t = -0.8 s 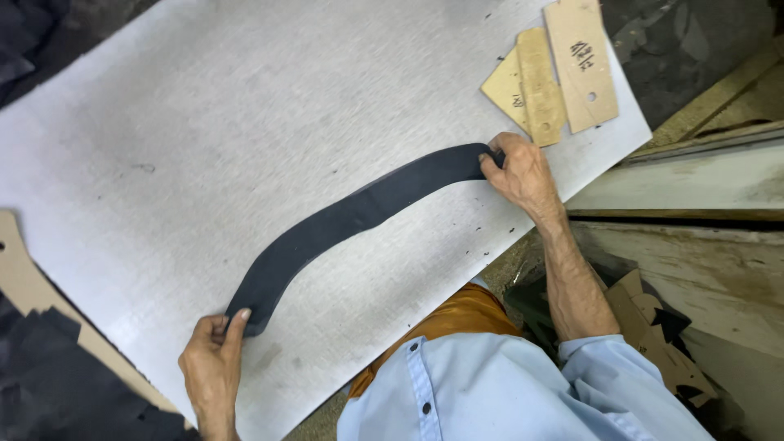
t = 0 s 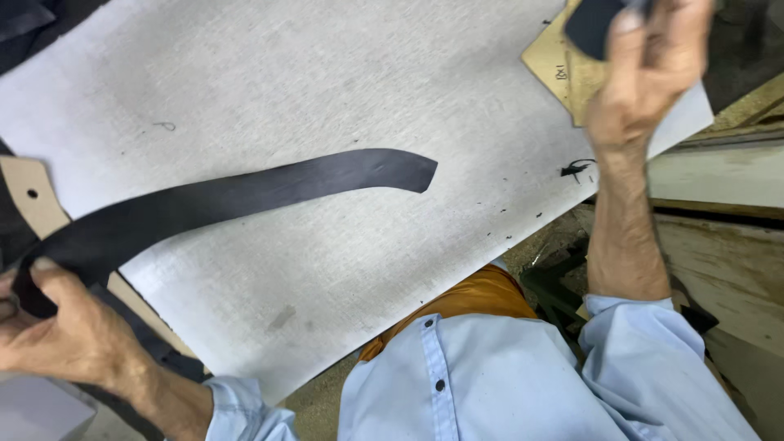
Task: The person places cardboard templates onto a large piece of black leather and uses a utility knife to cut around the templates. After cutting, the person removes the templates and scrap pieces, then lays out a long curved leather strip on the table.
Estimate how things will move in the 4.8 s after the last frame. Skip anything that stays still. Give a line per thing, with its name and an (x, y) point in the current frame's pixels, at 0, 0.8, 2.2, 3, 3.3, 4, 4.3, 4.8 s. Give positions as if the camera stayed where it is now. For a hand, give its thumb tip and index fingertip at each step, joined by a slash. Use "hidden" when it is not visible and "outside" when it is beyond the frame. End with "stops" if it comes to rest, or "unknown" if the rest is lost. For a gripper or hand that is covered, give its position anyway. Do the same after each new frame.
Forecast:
long curved black leather strip: (598, 25) (507, 48) (520, 45) (385, 248) (372, 210) (381, 201) (389, 193) (386, 188)
long curved black leather strip: (220, 200) (373, 177) hidden hidden hidden hidden hidden hidden
left hand: (47, 283)/(40, 275) (389, 231)/(358, 200) (409, 88)/(396, 70) (267, 228)/(266, 199) (222, 238)/(211, 223) (224, 235)/(208, 221) (391, 224)/(331, 190) (304, 210)/(234, 198)
right hand: (623, 23)/outside (465, 192)/(466, 172) (514, 128)/(515, 106) (490, 256)/(481, 259) (516, 175)/(513, 168) (539, 114)/(543, 88) (441, 163)/(446, 116) (496, 136)/(503, 92)

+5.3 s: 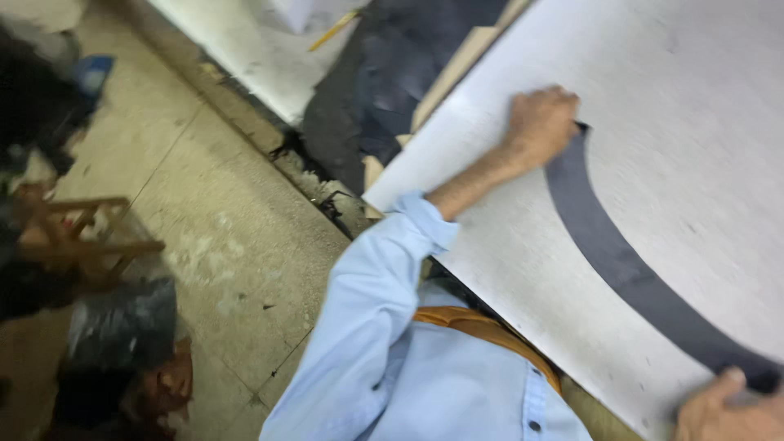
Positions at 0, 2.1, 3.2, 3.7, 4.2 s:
long curved black leather strip: (627, 276) hidden outside stops
green-handled utility knife: hidden (671, 361) (674, 363) outside outside
left hand: (573, 130)/(570, 111) outside (527, 316)/(550, 261) (510, 334)/(564, 314) (510, 323)/(564, 331)
right hand: (728, 356)/(783, 363) (677, 390)/(688, 366) (668, 362)/(672, 360) outside outside

